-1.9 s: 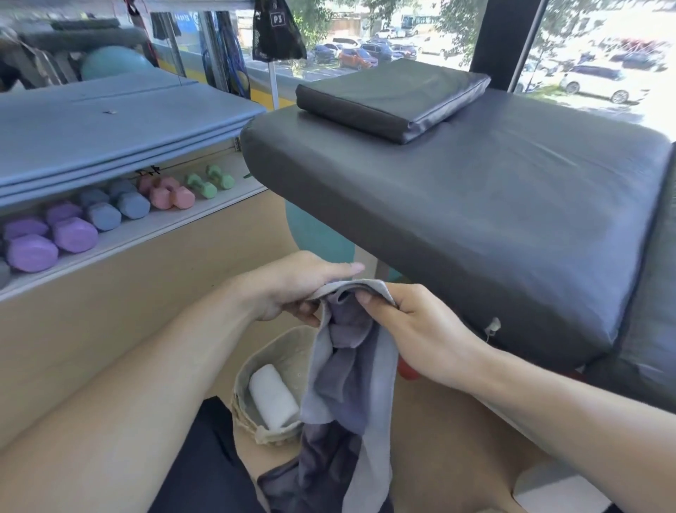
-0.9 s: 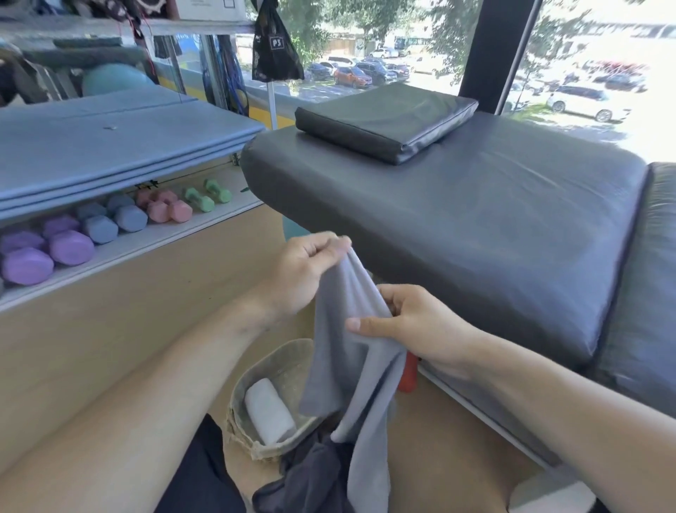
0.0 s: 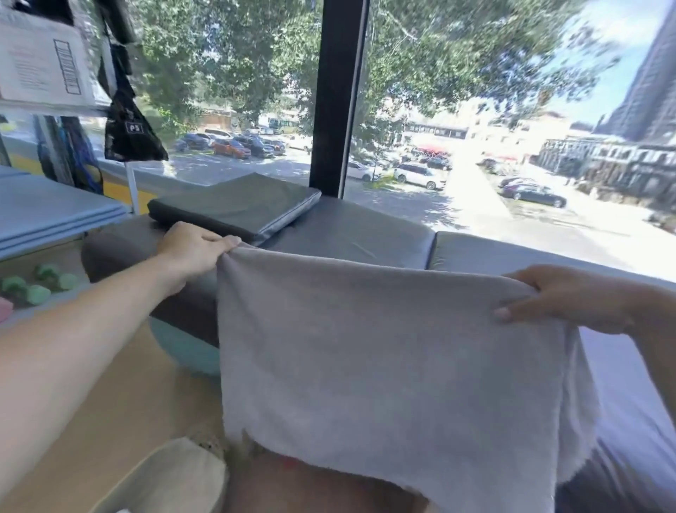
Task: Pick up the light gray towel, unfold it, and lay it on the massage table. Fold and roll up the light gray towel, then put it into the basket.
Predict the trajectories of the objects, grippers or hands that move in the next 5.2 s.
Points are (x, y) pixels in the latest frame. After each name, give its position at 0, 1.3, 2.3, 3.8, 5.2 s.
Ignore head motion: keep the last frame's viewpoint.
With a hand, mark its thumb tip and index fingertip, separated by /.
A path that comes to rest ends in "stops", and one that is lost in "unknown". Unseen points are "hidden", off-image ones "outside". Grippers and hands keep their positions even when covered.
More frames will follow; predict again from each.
light gray towel: (401, 370) (380, 310) (395, 322) (356, 335) (351, 343)
left hand: (243, 234)/(235, 244) (509, 389)/(516, 340) (600, 380)/(559, 387) (255, 311)/(237, 337) (257, 334)/(222, 348)
right hand: (501, 330)/(483, 317) (545, 325)/(558, 329) (563, 296)/(581, 309) (335, 229)/(335, 233) (321, 258)/(340, 261)

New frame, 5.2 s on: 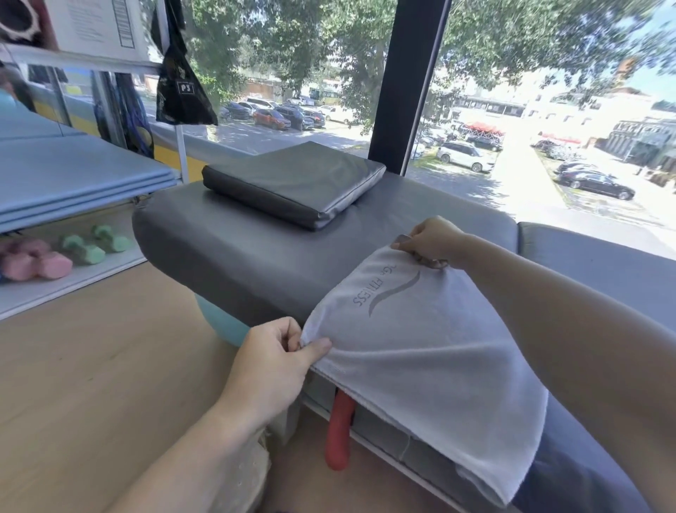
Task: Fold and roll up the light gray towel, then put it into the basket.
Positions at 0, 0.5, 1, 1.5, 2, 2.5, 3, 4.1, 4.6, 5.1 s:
light gray towel: (438, 360) (408, 350) (407, 315) (406, 321) (401, 324) (401, 327) (398, 322) (415, 316) (408, 317) (408, 323)
left hand: (328, 338)/(290, 354) (286, 253)/(275, 246) (318, 222)/(323, 219) (316, 224)/(330, 222) (328, 225)/(319, 232) (321, 232)/(319, 235) (302, 234)/(308, 229) (313, 330)/(294, 365) (312, 354)/(301, 364) (321, 351)/(329, 339)
right hand: (395, 247)/(419, 253) (452, 261)/(447, 260) (476, 246)/(479, 234) (472, 259)/(480, 257) (473, 254)/(478, 260) (458, 252)/(461, 261) (460, 249)/(462, 259) (518, 336)/(560, 367) (519, 349)/(555, 368) (495, 395)/(472, 346)

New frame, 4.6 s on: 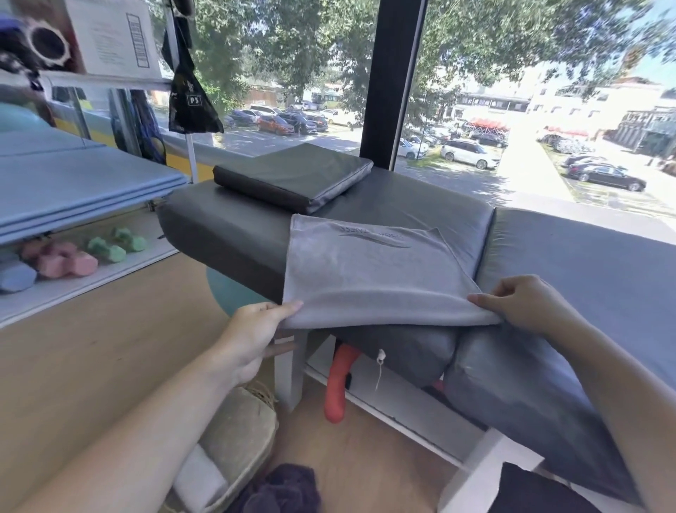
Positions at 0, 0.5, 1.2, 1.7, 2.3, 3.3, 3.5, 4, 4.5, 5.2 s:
light gray towel: (378, 275) (373, 274) (387, 291) (391, 307) (387, 313) (379, 263) (376, 254) (370, 262) (366, 256) (372, 258)
left hand: (303, 304)/(295, 313) (307, 296)/(313, 285) (295, 261)/(289, 291) (298, 274)/(283, 286) (324, 359)/(326, 346) (301, 239)/(304, 236) (303, 212)/(306, 220) (298, 229)/(294, 227) (347, 231)/(351, 215) (365, 232)/(359, 209)
right hand: (468, 298)/(496, 312) (440, 325)/(424, 291) (486, 286)/(501, 310) (478, 296)/(484, 324) (481, 322)/(520, 329) (457, 224)/(451, 232) (438, 220)/(437, 233) (429, 231)/(438, 242) (382, 229)/(372, 207) (380, 237)/(383, 212)

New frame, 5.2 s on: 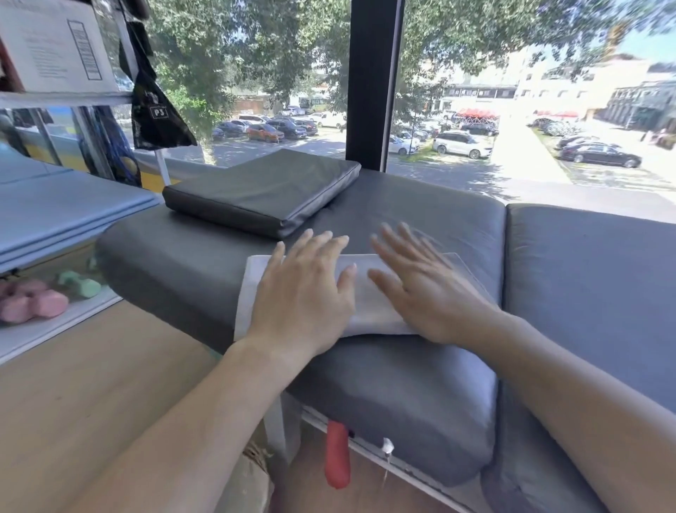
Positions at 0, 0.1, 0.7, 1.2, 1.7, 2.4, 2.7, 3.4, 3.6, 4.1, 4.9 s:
light gray towel: (364, 296) (362, 294) (365, 298) (370, 296) (373, 296) (367, 297) (365, 291) (373, 250) (368, 276) (367, 285) (371, 286)
left hand: (352, 264)/(341, 230) (357, 286)/(338, 251) (344, 275)/(342, 248) (348, 291)/(314, 254) (383, 295)/(348, 235) (288, 263)/(238, 294) (280, 259)/(269, 259) (246, 244)/(266, 243) (232, 268)/(253, 271) (264, 284)/(248, 278) (316, 322)/(325, 293)
right hand: (372, 268)/(374, 231) (369, 294)/(372, 261) (347, 304)/(344, 264) (415, 277)/(433, 254) (437, 263)/(473, 282) (435, 269)/(446, 277) (447, 252)/(445, 253) (497, 225)/(489, 232) (456, 251)/(462, 263) (455, 300)/(465, 280) (469, 315)/(450, 301)

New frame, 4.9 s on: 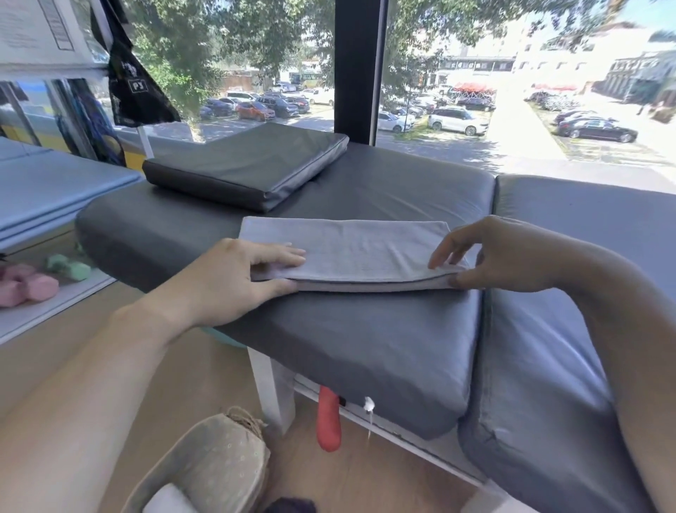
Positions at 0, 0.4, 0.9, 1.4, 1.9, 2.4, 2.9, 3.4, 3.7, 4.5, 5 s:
light gray towel: (354, 254) (352, 255) (351, 254) (350, 257) (351, 260) (355, 259) (359, 256) (401, 259) (405, 255) (370, 258) (331, 270)
left hand: (299, 290)/(309, 262) (278, 255)/(285, 256) (245, 263)/(267, 258) (233, 271)/(256, 269) (259, 291)/(238, 290) (338, 241)/(337, 221) (316, 249)/(284, 223) (365, 243)/(357, 214) (408, 249)/(386, 221) (322, 275)/(296, 231) (315, 303)/(284, 239)
right hand: (450, 281)/(432, 267) (423, 284)/(422, 264) (465, 267)/(455, 262) (462, 282)/(457, 274) (443, 293)/(463, 295) (419, 252)/(474, 277) (433, 250)/(440, 252) (473, 226)/(454, 217) (468, 225)/(448, 211) (407, 214)/(379, 199) (302, 239)/(297, 230)

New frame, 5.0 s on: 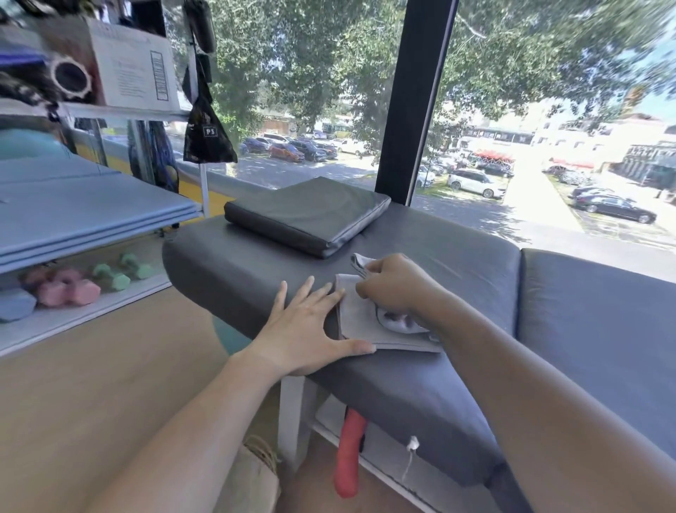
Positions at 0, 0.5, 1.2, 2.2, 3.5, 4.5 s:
light gray towel: (386, 317) (386, 310) (396, 308) (387, 321) (408, 309) (364, 305)
left hand: (374, 344)/(344, 284) (369, 354)/(353, 284) (405, 312)/(382, 275) (365, 285)/(365, 265) (440, 324)/(430, 288) (411, 381)/(403, 325)
right hand: (366, 288)/(357, 279) (345, 299)/(352, 303) (410, 336)/(402, 297) (353, 265)/(370, 290) (472, 298)/(463, 297) (360, 253)/(364, 259)

